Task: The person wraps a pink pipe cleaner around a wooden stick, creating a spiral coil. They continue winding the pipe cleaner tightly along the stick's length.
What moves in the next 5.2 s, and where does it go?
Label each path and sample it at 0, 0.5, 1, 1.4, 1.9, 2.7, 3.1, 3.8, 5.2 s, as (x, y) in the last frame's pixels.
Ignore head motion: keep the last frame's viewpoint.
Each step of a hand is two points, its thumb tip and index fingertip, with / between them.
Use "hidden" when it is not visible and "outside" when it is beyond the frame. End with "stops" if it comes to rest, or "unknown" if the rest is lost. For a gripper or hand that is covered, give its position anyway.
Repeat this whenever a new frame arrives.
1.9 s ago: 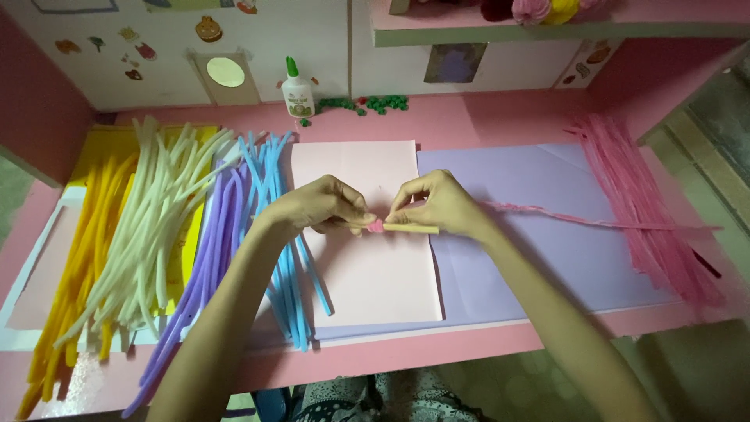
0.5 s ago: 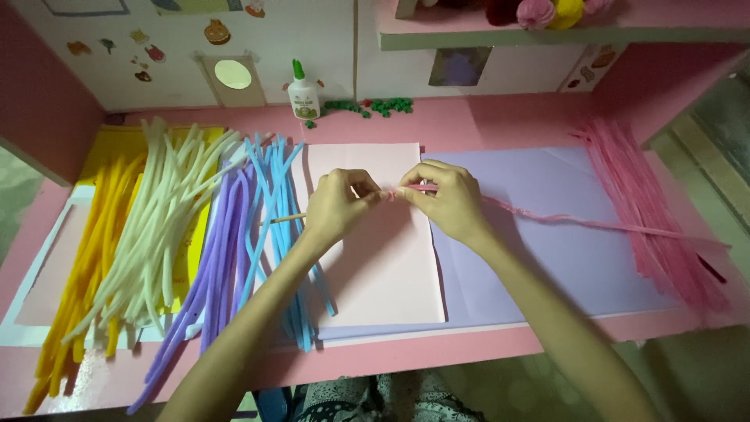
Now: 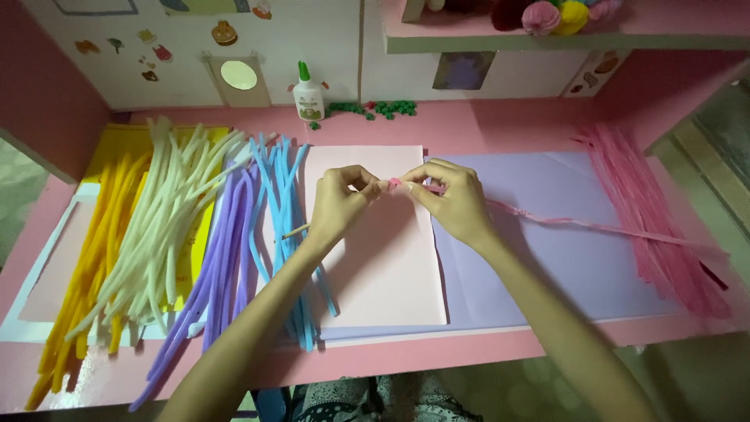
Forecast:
wooden stick: (373, 192) (375, 183) (372, 189) (370, 194) (364, 208) (359, 229) (360, 226) (360, 211) (364, 185)
pink pipe cleaner: (394, 184) (389, 175) (389, 176) (389, 182) (384, 203) (381, 233) (382, 230) (391, 211) (388, 171)
left hand: (382, 184)/(382, 187) (377, 178)/(379, 185) (374, 180)/(375, 186) (374, 184)/(374, 194) (375, 200)/(370, 212) (375, 227)/(370, 230) (375, 230)/(373, 230) (374, 213)/(379, 214) (378, 175)/(373, 179)
right hand: (406, 186)/(401, 183) (406, 182)/(401, 178) (405, 178)/(403, 173) (404, 181)/(401, 178) (394, 201)/(396, 195) (394, 220)/(398, 213) (400, 217)/(403, 211) (400, 208)/(410, 202) (408, 182)/(405, 178)

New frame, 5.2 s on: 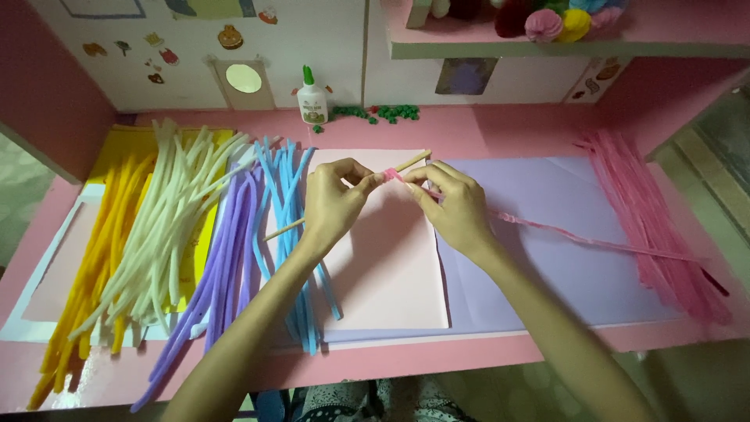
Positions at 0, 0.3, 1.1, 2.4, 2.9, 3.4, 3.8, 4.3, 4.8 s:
wooden stick: (366, 189) (367, 185) (373, 190) (362, 221) (357, 230) (357, 223) (354, 216) (357, 206) (362, 195)
pink pipe cleaner: (390, 175) (389, 172) (390, 178) (385, 220) (379, 235) (382, 227) (383, 218) (388, 203) (388, 189)
left hand: (380, 179)/(374, 182) (379, 176)/(376, 179) (371, 183)/(373, 188) (376, 216)/(369, 223) (375, 229)/(370, 231) (366, 224)/(369, 224) (361, 218)/(369, 218) (365, 206)/(371, 207) (368, 193)/(371, 194)
right hand: (410, 186)/(407, 182) (409, 184)/(406, 179) (407, 183)/(405, 177) (394, 210)/(393, 211) (395, 222)/(398, 220) (396, 217)/(400, 213) (400, 210)/(402, 207) (405, 201)/(402, 201) (408, 194)/(397, 188)

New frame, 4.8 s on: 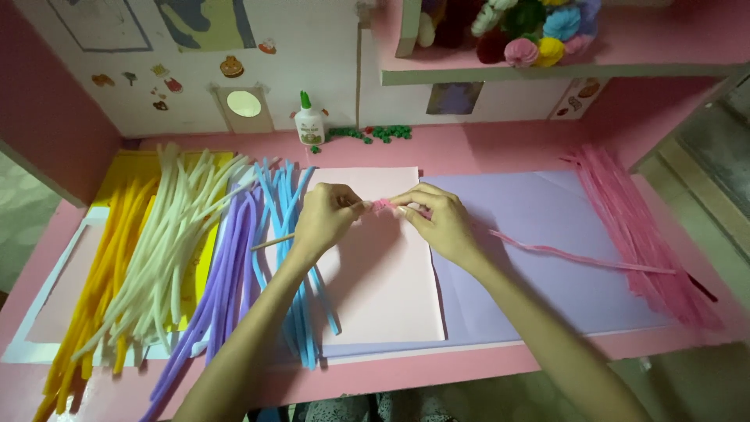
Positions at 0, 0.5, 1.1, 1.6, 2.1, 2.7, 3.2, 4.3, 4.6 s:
wooden stick: (356, 212) (362, 207) (361, 210) (359, 217) (356, 231) (350, 240) (350, 239) (360, 217) (359, 208)
pink pipe cleaner: (381, 205) (380, 197) (381, 195) (382, 209) (378, 228) (377, 244) (378, 243) (387, 209) (387, 196)
left hand: (362, 210)/(365, 210) (361, 203)/(364, 207) (363, 201)/(367, 208) (365, 209)/(364, 219) (365, 224)/(364, 232) (365, 237)/(362, 240) (357, 238)/(363, 241) (368, 213)/(371, 214) (374, 203)/(372, 205)
right hand: (400, 210)/(390, 205) (401, 203)/(393, 196) (400, 202)/(396, 194) (396, 209)/(395, 203) (397, 226)/(395, 223) (389, 239)/(396, 231) (392, 236)/(397, 229) (407, 208)/(404, 204) (406, 203)/(401, 199)

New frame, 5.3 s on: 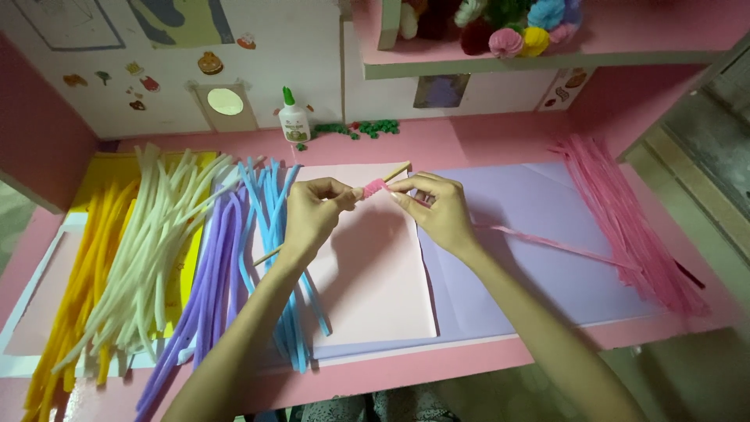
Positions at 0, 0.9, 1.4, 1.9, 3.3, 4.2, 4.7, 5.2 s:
wooden stick: (350, 202) (349, 208) (345, 217) (338, 229) (334, 231) (342, 215) (344, 206) (349, 204)
pink pipe cleaner: (374, 188) (373, 195) (370, 208) (365, 225) (368, 231) (371, 205) (370, 194) (372, 189)
left hand: (356, 194)/(356, 195) (355, 201)/(353, 210) (351, 208)/(349, 220) (351, 221)/(348, 229) (341, 229)/(349, 231) (349, 213)/(352, 211) (348, 202)/(351, 202) (348, 199)/(353, 201)
right hand: (393, 194)/(389, 190) (390, 196)/(389, 191) (383, 205)/(384, 202) (380, 220)/(382, 216) (386, 216)/(390, 216) (393, 201)/(389, 201) (391, 197)/(383, 194) (393, 193)/(388, 188)

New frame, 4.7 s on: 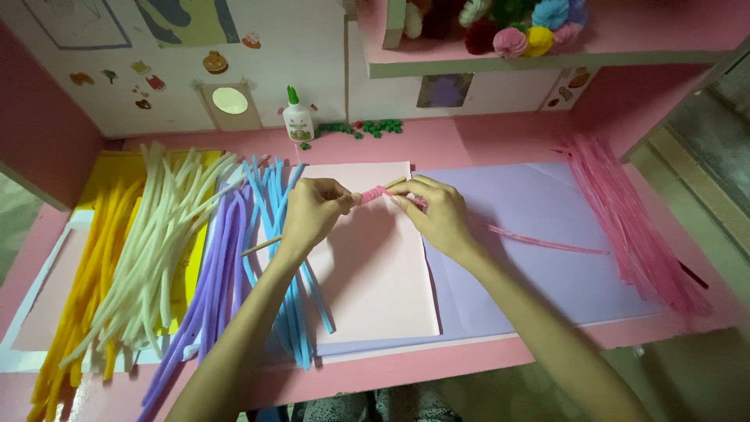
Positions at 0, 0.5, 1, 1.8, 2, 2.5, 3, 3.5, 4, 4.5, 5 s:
wooden stick: (347, 205) (352, 203) (353, 205) (338, 226) (334, 230) (330, 237) (331, 233) (331, 227) (336, 217) (341, 206) (347, 201)
pink pipe cleaner: (373, 193) (375, 188) (377, 188) (367, 221) (365, 226) (362, 241) (365, 237) (367, 228) (372, 213) (373, 194) (372, 188)
left hand: (350, 201)/(354, 201) (351, 198)/(356, 200) (354, 199)/(358, 205) (349, 217)/(346, 225) (348, 221)/(348, 227) (348, 236)/(344, 238) (341, 235)/(345, 236) (341, 226)/(347, 227) (344, 217)/(349, 218) (353, 202)/(353, 204) (347, 197)/(352, 198)
right hand: (393, 196)/(386, 193) (396, 192)/(390, 187) (396, 190)/(395, 183) (386, 220)/(384, 218) (383, 222)/(385, 222) (382, 235)/(388, 229) (386, 228)/(389, 223) (389, 218)/(388, 218) (393, 210)/(390, 211) (399, 198)/(388, 194) (395, 193)/(387, 187)

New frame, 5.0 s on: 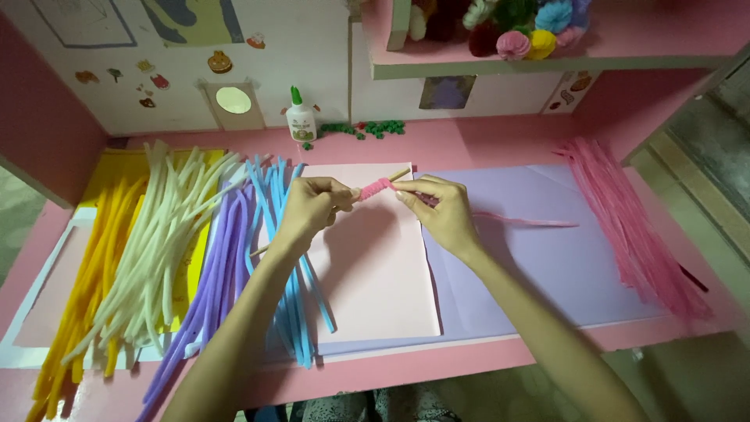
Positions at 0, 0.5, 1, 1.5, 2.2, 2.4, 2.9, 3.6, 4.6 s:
wooden stick: (350, 200) (350, 204) (344, 216) (337, 230) (330, 232) (330, 230) (334, 223) (343, 210) (352, 202)
pink pipe cleaner: (375, 188) (376, 191) (373, 207) (368, 231) (366, 235) (367, 232) (373, 222) (376, 200) (378, 188)
left hand: (350, 197)/(355, 198) (353, 198)/(354, 203) (351, 206)/(349, 216) (351, 226)/(350, 230) (343, 231)/(345, 234) (339, 231)/(345, 231) (343, 225)/(352, 225) (350, 209)/(354, 206) (350, 197)/(358, 200)
right hand: (397, 193)/(390, 187) (398, 196)/(394, 187) (392, 207)/(390, 199) (385, 226)/(386, 218) (389, 226)/(391, 222) (391, 224)/(391, 221) (392, 217)/(395, 215) (402, 200)/(394, 195) (401, 190)/(400, 182)

